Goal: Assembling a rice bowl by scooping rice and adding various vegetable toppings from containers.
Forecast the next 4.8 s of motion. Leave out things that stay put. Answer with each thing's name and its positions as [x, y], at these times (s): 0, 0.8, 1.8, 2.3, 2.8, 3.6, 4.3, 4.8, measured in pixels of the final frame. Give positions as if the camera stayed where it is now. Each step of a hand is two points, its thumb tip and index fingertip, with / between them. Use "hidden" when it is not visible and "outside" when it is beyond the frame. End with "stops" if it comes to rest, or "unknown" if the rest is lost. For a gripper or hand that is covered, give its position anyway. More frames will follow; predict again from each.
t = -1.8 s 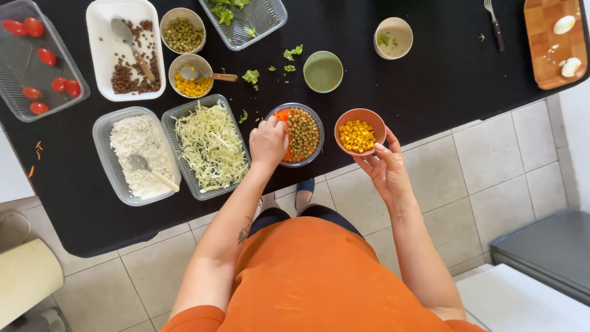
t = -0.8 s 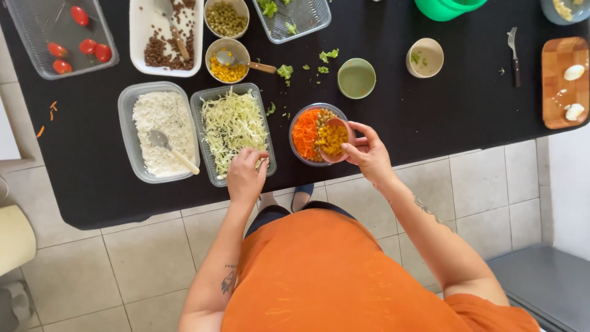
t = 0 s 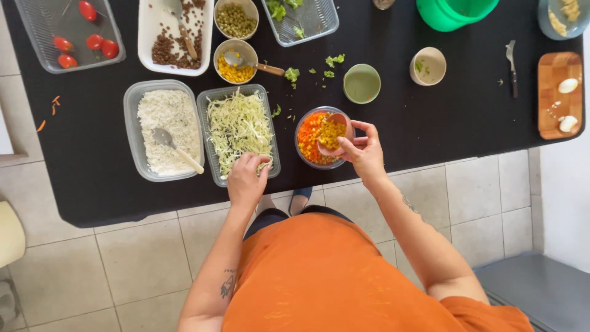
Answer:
small terracotta bowl: [336, 135] [330, 142] [332, 131] [337, 131] [340, 129] [336, 139] [336, 147] [337, 134]
portion of corn kernels: [330, 135] [322, 139] [322, 133] [326, 133] [328, 131] [324, 139] [321, 144] [323, 134]
left hand: [268, 168]/[268, 164] [268, 171]/[268, 166] [270, 172]/[268, 168] [300, 160]/[301, 153] [311, 144]/[308, 131] [315, 143]/[321, 124] [324, 162]/[321, 148] [321, 142]/[320, 131]
right hand: [338, 137]/[353, 122] [332, 149]/[345, 132] [333, 138]/[348, 122] [340, 135]/[355, 122] [341, 134]/[357, 123] [334, 146]/[347, 130] [335, 156]/[347, 138] [336, 141]/[350, 125]

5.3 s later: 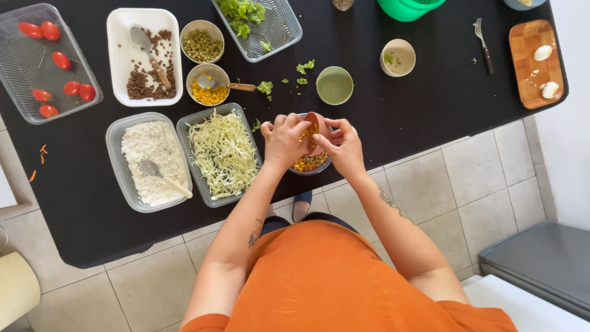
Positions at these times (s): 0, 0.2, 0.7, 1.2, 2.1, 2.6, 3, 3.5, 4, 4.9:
small terracotta bowl: [315, 133] [317, 132] [319, 129] [327, 137] [312, 135] [330, 135] [337, 134] [311, 139] [305, 144] [304, 150]
portion of corn kernels: [307, 135] [310, 133] [309, 133] [306, 141] [296, 141] stops
left hand: [308, 139]/[308, 127] [303, 132]/[304, 126] [309, 136]/[308, 127] [297, 148]/[295, 142] [297, 147]/[295, 136] [282, 146]/[282, 143] [299, 156]/[297, 151] [312, 152]/[309, 139] [303, 161]/[301, 154] [299, 158]/[295, 146]
right hand: [315, 137]/[327, 122] [317, 134]/[330, 119] [319, 132]/[331, 118] [328, 140]/[340, 125] [314, 140]/[323, 120] [335, 138]/[345, 121] [346, 137]/[355, 123] [320, 144]/[325, 124] [310, 153]/[312, 130] [310, 158]/[311, 136]

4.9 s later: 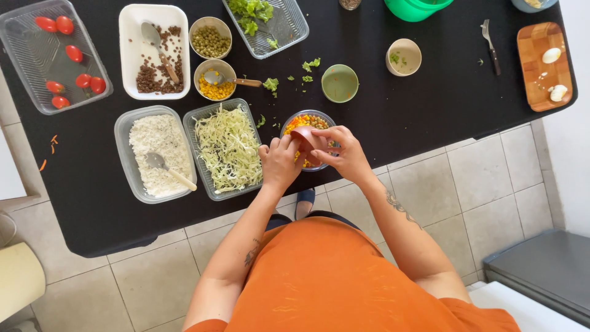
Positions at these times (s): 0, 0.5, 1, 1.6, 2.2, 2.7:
small terracotta bowl: [308, 144] [321, 141] [307, 143] [384, 125] [400, 136] [389, 126]
left hand: [303, 154]/[299, 142] [305, 150]/[302, 141] [293, 152]/[290, 150] [303, 158]/[305, 150] [314, 147]/[308, 133] [302, 148]/[304, 146]
right hand: [314, 152]/[315, 130] [338, 136]/[336, 121] [322, 143]/[328, 123] [394, 126]/[406, 120] [412, 135]/[416, 133] [405, 121]/[401, 124]

